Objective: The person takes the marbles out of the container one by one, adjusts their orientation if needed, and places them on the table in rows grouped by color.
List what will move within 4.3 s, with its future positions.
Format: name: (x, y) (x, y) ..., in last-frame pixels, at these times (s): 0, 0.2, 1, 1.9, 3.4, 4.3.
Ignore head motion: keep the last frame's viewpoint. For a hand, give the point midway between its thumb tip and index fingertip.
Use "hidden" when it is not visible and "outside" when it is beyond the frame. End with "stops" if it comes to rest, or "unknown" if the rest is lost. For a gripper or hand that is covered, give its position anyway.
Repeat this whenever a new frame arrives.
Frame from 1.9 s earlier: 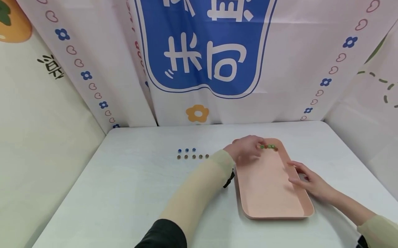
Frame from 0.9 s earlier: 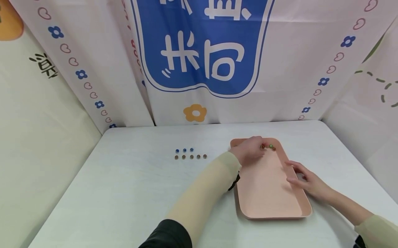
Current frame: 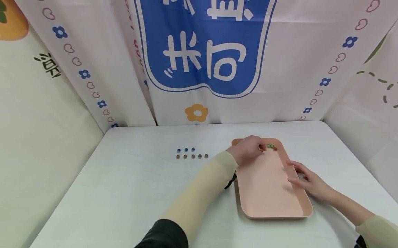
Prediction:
amber glass marble: (261, 150) (259, 147) (250, 149) (231, 152) (214, 156) (213, 155)
left hand: (256, 152) (256, 149) (246, 151) (226, 153) (209, 156) (209, 148)

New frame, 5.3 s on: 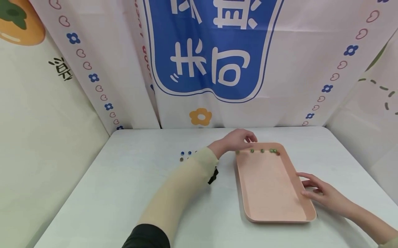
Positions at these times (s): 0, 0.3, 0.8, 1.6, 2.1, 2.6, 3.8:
reddish-brown glass marble: (278, 154) (278, 154) (278, 154) (280, 154) (279, 156) (277, 156) (261, 154)
left hand: (249, 144) (254, 143) (266, 151) (273, 157) (273, 159) (273, 157) (257, 155)

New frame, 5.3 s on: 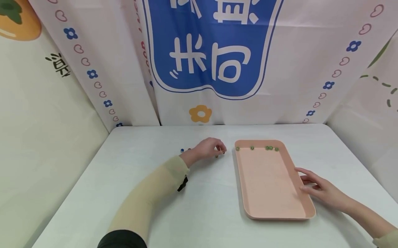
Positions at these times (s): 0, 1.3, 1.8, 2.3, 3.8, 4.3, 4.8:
left hand: (219, 153) (227, 146) (236, 144) (237, 143) (235, 148) stops

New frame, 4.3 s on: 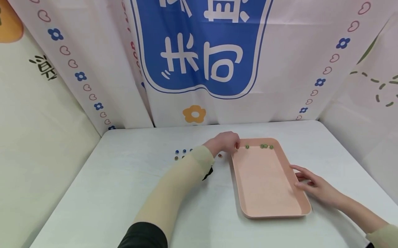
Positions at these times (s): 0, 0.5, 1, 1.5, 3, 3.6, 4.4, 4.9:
green glass marble: hidden hidden hidden (235, 145) (198, 157) (175, 158) (175, 165) (175, 166)
left hand: (230, 150) (230, 149) (231, 149) (228, 145) (193, 159) (171, 159) (170, 166) (170, 166)
right hand: (287, 175) (287, 174) (286, 174) (286, 175) (280, 167) stops

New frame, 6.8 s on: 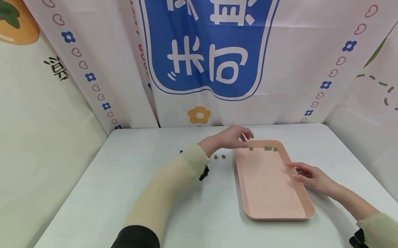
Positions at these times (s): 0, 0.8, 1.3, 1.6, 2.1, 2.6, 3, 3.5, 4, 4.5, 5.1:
green glass marble: (251, 148) (251, 147) (251, 147) (252, 149) (252, 151) (253, 149) (253, 148) (239, 153) (222, 162) (201, 158) (188, 161)
left hand: (245, 142) (249, 148) (248, 149) (246, 150) (246, 152) (248, 151) (247, 149) (235, 154) (218, 162) (197, 158) (183, 161)

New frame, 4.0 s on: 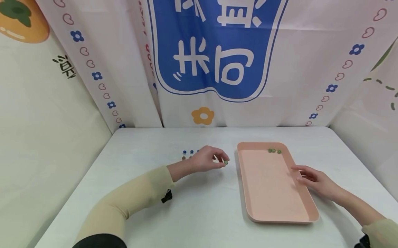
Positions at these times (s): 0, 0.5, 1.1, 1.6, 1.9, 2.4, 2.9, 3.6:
green glass marble: (226, 163) (205, 158) (192, 161) (191, 166) (191, 166) (191, 166) hidden hidden
left hand: (222, 163) (200, 159) (187, 161) (185, 166) (185, 166) (196, 153) (227, 155) (258, 151)

